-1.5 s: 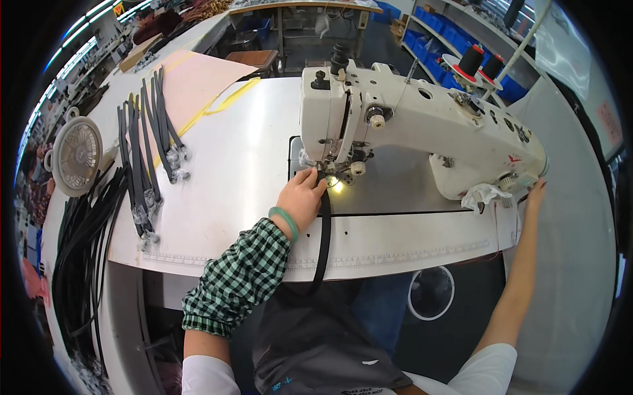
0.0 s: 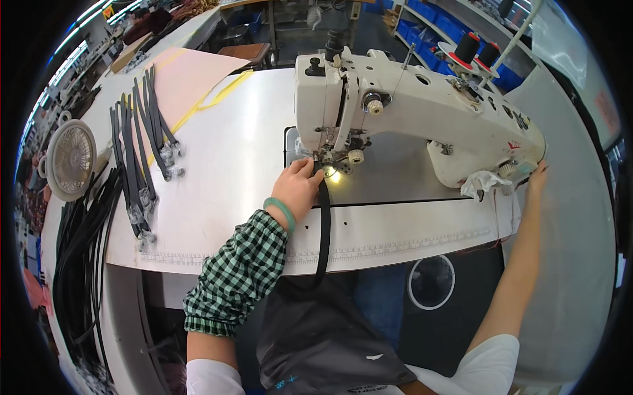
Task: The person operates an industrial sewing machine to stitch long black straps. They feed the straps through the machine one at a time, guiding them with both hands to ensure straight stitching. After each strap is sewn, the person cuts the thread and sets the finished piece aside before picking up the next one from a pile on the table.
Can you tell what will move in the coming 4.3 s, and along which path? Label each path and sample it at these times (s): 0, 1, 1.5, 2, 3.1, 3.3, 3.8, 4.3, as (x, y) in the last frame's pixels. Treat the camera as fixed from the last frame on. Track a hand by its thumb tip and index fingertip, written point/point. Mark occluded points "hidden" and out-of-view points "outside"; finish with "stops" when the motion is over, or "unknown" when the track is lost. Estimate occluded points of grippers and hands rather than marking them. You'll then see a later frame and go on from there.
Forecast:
right hand: (541, 156)/(535, 158) (538, 163)/(531, 162) (534, 161)/(526, 159) (534, 162)/(529, 163) (544, 136)/(542, 141) (541, 141)/(537, 148) (545, 150)/(542, 151) (536, 163)/(532, 165)

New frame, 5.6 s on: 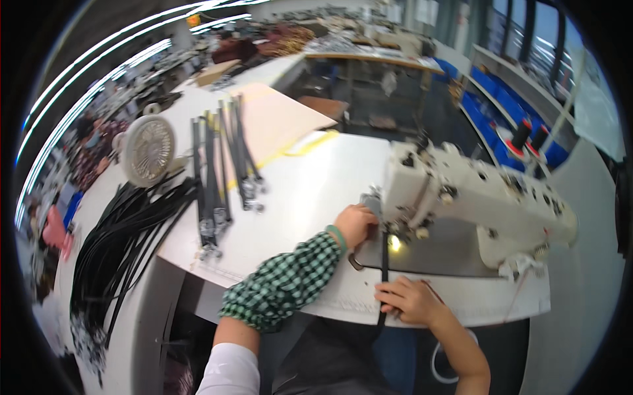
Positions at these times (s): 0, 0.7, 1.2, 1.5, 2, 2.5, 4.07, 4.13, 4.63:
black strap with metal clasp: (384, 276) (387, 291) (387, 291) (387, 291) (387, 291) (392, 310) (391, 312) (391, 312) (398, 312)
black strap with metal clasp: hidden (363, 162) (363, 193) (357, 193) (351, 191) (346, 187) hidden hidden hidden
thread snips with red cord: (398, 312) (424, 287) (371, 231) (391, 240) (389, 266) (387, 299) (385, 301) (386, 300) (380, 296)
left hand: (366, 224)/(376, 219) (367, 190)/(366, 178) (354, 248)/(356, 231) (351, 245)/(353, 228) (349, 242)/(350, 224) (340, 236)/(341, 217) (373, 257)/(377, 249) (374, 256)/(378, 248) (368, 264)/(378, 244)
right hand: (385, 309)/(383, 296) (406, 281)/(411, 272) (376, 244)/(383, 237) (388, 247)/(399, 244) (385, 257)/(396, 255) (380, 290)/(382, 287) (377, 293)/(380, 289) stops

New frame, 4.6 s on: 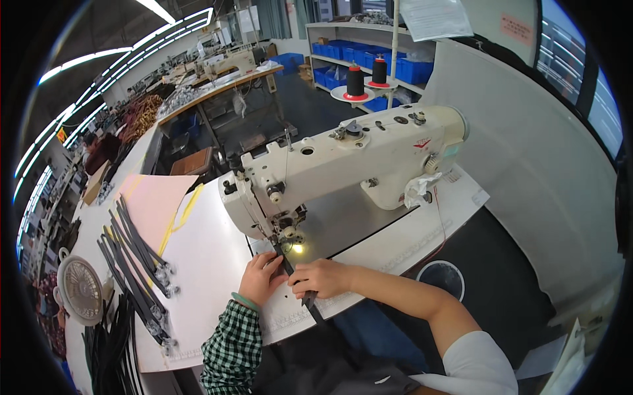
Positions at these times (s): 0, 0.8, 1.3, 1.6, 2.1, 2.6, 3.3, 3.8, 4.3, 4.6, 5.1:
black strap with metal clasp: (312, 308) (297, 312) (294, 310) (275, 276) (271, 271) (264, 268) (263, 255) hidden hidden hidden hidden
thread snips with red cord: (309, 298) (316, 297) (317, 298) (316, 298) (316, 298) (313, 292) (319, 277) hidden hidden hidden hidden
left hand: (284, 279)/(279, 258) (290, 275)/(284, 254) (288, 273)/(282, 253) (289, 274)/(283, 254) (289, 274)/(283, 254) (289, 274)/(284, 255) (280, 262)/(280, 255) (269, 238)/(273, 231) (269, 239)/(271, 237) (269, 239)/(271, 238) (269, 238)/(269, 232)
right hand: (302, 298)/(300, 293) (306, 296)/(305, 292) (306, 296)/(305, 291) (306, 296)/(305, 292) (306, 296)/(303, 291) (305, 287)/(300, 284) (316, 271)/(308, 267) (370, 214)/(364, 208) (469, 121)/(469, 124) (472, 117)/(474, 115) (472, 118)/(470, 125)

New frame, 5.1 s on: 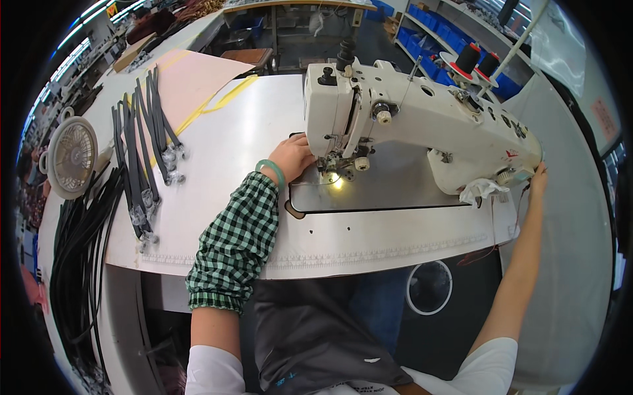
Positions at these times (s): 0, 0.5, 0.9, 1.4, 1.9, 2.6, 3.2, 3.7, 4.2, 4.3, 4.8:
black strap with metal clasp: hidden (265, 121) (268, 119) (261, 119) (257, 121) (260, 122) (263, 120) (269, 158) (280, 175) (283, 192) (279, 258)
thread snips with red cord: hidden hidden hidden hidden hidden hidden hidden hidden (467, 213) (427, 223) (341, 236)
left hand: (312, 160)/(313, 154) (311, 177)/(314, 171) (314, 176)/(316, 171) (311, 174)/(308, 171) (308, 174)/(306, 170) (311, 171)/(308, 166) (311, 175)/(299, 169) (323, 200)/(323, 197) (330, 216)/(325, 205) (329, 227)/(327, 217) (329, 266)/(334, 254)
right hand: (540, 160)/(533, 164) (540, 159)/(532, 165) (540, 165)/(535, 167) (541, 156)/(537, 158) (538, 160)/(532, 162) (541, 151)/(537, 156) (533, 171)/(524, 166) (538, 176)/(532, 174) (461, 198)/(458, 196) (417, 212)/(417, 210) (335, 232)/(327, 225)

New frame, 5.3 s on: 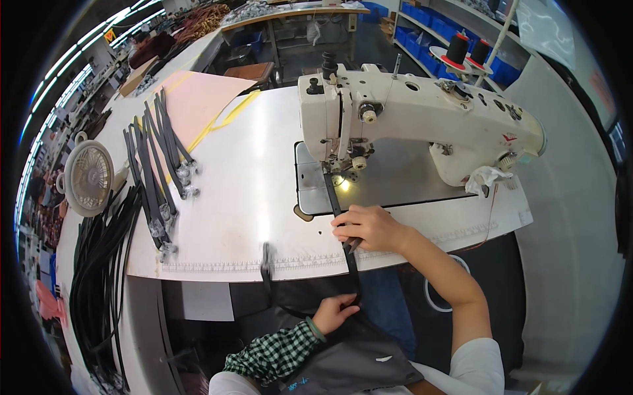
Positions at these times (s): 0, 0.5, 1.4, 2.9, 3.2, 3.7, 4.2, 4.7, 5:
black strap with metal clasp: (354, 278) (352, 276) (346, 237) (337, 230) (335, 220) (335, 218) (337, 210) (334, 201) (333, 193)
thread snips with red cord: (353, 244) (358, 262) (358, 250) (346, 251) (346, 252) (349, 252) (353, 253) (356, 241) (357, 227)
left hand: (359, 309)/(356, 297) (348, 308)/(342, 297) (334, 211)/(335, 189) unknown
right hand: (346, 239)/(343, 234) (346, 259)/(349, 252) (347, 245)/(342, 238) (340, 248)/(341, 243) (339, 248)/(341, 243) (341, 249)/(343, 242) (347, 247)/(343, 241) (346, 236)/(343, 228) (353, 224)/(342, 216)

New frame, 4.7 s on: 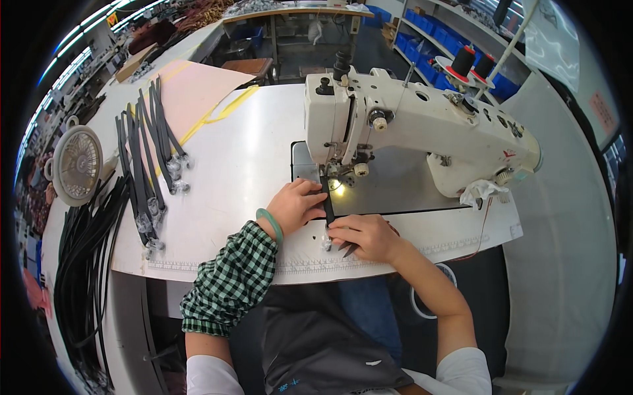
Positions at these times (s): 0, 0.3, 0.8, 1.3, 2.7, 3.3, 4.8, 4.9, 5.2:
black strap with metal clasp: (328, 205) (327, 198) (326, 182) (324, 182) (324, 177) (327, 175) (322, 176) stops
thread snips with red cord: (349, 248) (350, 234) (352, 217) hidden hidden hidden hidden hidden hidden
left hand: (320, 214)/(324, 195) (320, 210)/(326, 199) (321, 198)/(324, 191) (320, 199)/(327, 189) (317, 195)/(324, 185) stops
right hand: (339, 242)/(337, 234) (347, 230)/(336, 222) (356, 213)/(347, 204) (546, 147)/(545, 151) (541, 145)/(542, 148) (543, 166)/(537, 165) (539, 158)/(533, 162) (539, 155)/(534, 160) (535, 172)/(529, 168)

